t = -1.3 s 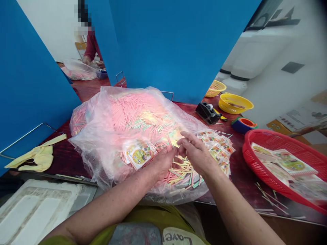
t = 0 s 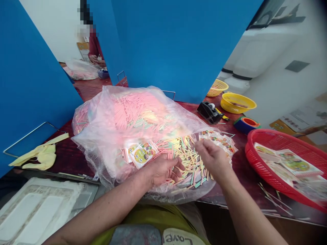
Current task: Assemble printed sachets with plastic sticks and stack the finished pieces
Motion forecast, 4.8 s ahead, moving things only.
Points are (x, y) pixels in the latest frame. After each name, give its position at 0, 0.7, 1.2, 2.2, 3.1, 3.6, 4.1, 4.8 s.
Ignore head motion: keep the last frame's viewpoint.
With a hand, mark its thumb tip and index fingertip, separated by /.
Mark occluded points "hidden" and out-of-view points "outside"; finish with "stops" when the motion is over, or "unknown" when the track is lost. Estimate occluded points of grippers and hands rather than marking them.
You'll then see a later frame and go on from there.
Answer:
bundle of pastel plastic sticks: (173, 162) (182, 173) (186, 171) (189, 175) (193, 171) (195, 173) hidden hidden
cartoon-printed sachet: hidden hidden hidden (179, 177) (185, 178) (186, 180) (222, 172) (222, 172)
left hand: (183, 160)/(182, 165) (187, 175)/(181, 182) (166, 173)/(171, 161) (179, 167)/(177, 168) (186, 172)/(186, 171) (187, 172)/(194, 163) (175, 185)/(172, 183) (189, 142)/(190, 147)
right hand: (193, 143)/(192, 151) (185, 168)/(180, 159) (191, 170)/(189, 175) (193, 175)/(191, 183) (200, 175)/(191, 170) (206, 181)/(208, 161) (187, 163)/(182, 157) unknown

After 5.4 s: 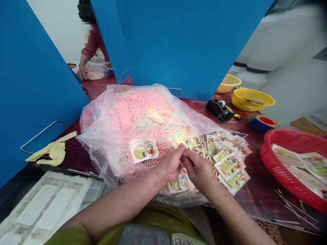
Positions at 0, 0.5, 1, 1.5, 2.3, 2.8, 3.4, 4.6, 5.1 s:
bundle of pastel plastic sticks: (179, 148) (183, 155) (180, 149) (178, 150) (204, 180) (206, 175) (207, 162) (195, 167) hidden
cartoon-printed sachet: (179, 182) (179, 182) (179, 182) (179, 182) (185, 187) (184, 180) (183, 175) (178, 172) (226, 167)
left hand: (185, 141)/(186, 151) (193, 161)/(182, 172) (185, 150)/(187, 158) (180, 143)/(183, 151) (187, 178)/(184, 170) (182, 173)/(180, 169) (186, 164)/(181, 169) (176, 164)/(184, 159) (188, 187)/(187, 178)
right hand: (184, 159)/(179, 161) (185, 142)/(183, 143) (191, 146)/(190, 149) (181, 167)/(176, 164) (208, 180)/(205, 184) (214, 176)/(211, 176) (213, 166)/(211, 163) (214, 178)/(202, 163) (233, 166)/(230, 155)

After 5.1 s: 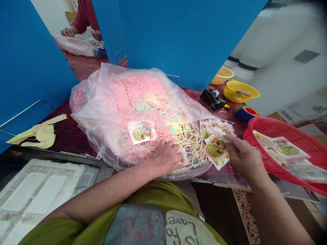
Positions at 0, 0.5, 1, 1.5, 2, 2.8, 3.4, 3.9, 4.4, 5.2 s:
bundle of pastel plastic sticks: hidden hidden (186, 125) (201, 125) (177, 131) (172, 139) (177, 144) (186, 161) (199, 156) (208, 143)
cartoon-printed sachet: (182, 159) (182, 159) (182, 159) (182, 159) (182, 159) (182, 159) (182, 159) (182, 159) (186, 157) (186, 153)
left hand: (183, 163)/(182, 157) (176, 166)/(172, 163) (188, 133)/(186, 133) (174, 121)/(179, 125) (184, 128)/(182, 133) (179, 139)/(180, 139) (181, 156)/(180, 154) (189, 171)/(191, 166) (181, 154)/(180, 154) (186, 147)/(180, 153)
right hand: (222, 145)/(220, 136) (183, 126)/(187, 128) (186, 131)/(188, 136) (188, 130)/(186, 128) (182, 144)/(176, 144) (195, 140)/(191, 142) (176, 144)/(172, 140) (191, 162)/(187, 163) (200, 156)/(196, 161) (209, 148)/(205, 146)

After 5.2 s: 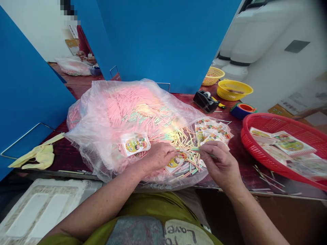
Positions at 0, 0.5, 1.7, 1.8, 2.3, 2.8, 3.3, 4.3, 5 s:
bundle of pastel plastic sticks: (198, 149) (185, 153) hidden hidden hidden hidden hidden hidden hidden
bundle of pastel plastic sticks: hidden hidden hidden hidden hidden (172, 131) (168, 134) (168, 155) (166, 153)
cartoon-printed sachet: (175, 162) (172, 162) (211, 160) stops
left hand: (179, 154)/(174, 161) (175, 155)/(182, 150) (170, 170)/(164, 170) (170, 170)/(165, 170) (172, 168)/(167, 170) (180, 131)/(181, 133) (171, 132)/(172, 132) (184, 162)/(177, 169) (175, 160)/(170, 164)
right hand: (200, 153)/(196, 153) (189, 159)/(180, 147) (185, 139)/(174, 135) (183, 139)/(174, 136) (185, 139)/(181, 140) (175, 143)/(170, 142) (174, 141)/(174, 146) (164, 140)/(158, 139) (178, 145)/(173, 141)

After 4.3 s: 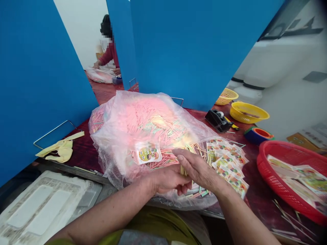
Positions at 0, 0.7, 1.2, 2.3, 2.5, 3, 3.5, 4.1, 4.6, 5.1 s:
bundle of pastel plastic sticks: (183, 169) (179, 166) (194, 178) (200, 176) (193, 176) (198, 168) (200, 172) hidden hidden hidden
cartoon-printed sachet: (149, 154) (149, 154) (149, 154) (187, 174) (187, 175) (189, 171) (196, 181) (238, 184) (234, 165) (223, 160)
left hand: (199, 178)/(190, 184) (189, 175)/(182, 178) (168, 173)/(167, 169) (186, 167)/(183, 166) (185, 172)/(183, 171) (189, 167)/(189, 171) (192, 175)/(198, 168) (223, 193)/(220, 183) (208, 187)/(206, 185) (189, 189)/(184, 187)
right hand: (181, 153)/(173, 151) (193, 160)/(189, 155) (196, 177)/(193, 178) (204, 177)/(200, 175) (199, 179)/(194, 179) (206, 175)/(199, 171) (209, 185)/(209, 167) (229, 186)/(244, 174) (222, 172)/(226, 160) (205, 166)/(198, 164)

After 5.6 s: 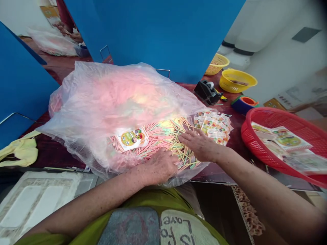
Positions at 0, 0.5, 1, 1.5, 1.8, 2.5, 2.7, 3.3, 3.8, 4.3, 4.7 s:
bundle of pastel plastic sticks: hidden hidden hidden (177, 131) (162, 125) (169, 136) (164, 135) (172, 155) (193, 152) (206, 155) (212, 155)
cartoon-printed sachet: (132, 137) (132, 137) (132, 137) (132, 137) (132, 137) (132, 137) (132, 137) (132, 137) (137, 135) (132, 129) (174, 162)
left hand: (175, 171)/(171, 172) (175, 171)/(170, 172) (174, 171)/(170, 172) (186, 139)/(188, 140) (169, 126)/(174, 128) (178, 141)/(175, 148) (173, 136)/(172, 143) (176, 163)/(176, 165) (140, 136)/(133, 127) (133, 115)/(135, 113) (179, 152)/(177, 157)
right hand: (196, 148)/(180, 140) (193, 143)/(188, 143) (184, 148)/(178, 145) (179, 141)/(182, 145) (170, 146)/(168, 147) (175, 133)/(177, 135) (192, 131)/(194, 132) (175, 154)/(169, 150) (196, 151)/(196, 154) (206, 155)/(205, 154) (208, 158)/(206, 156)

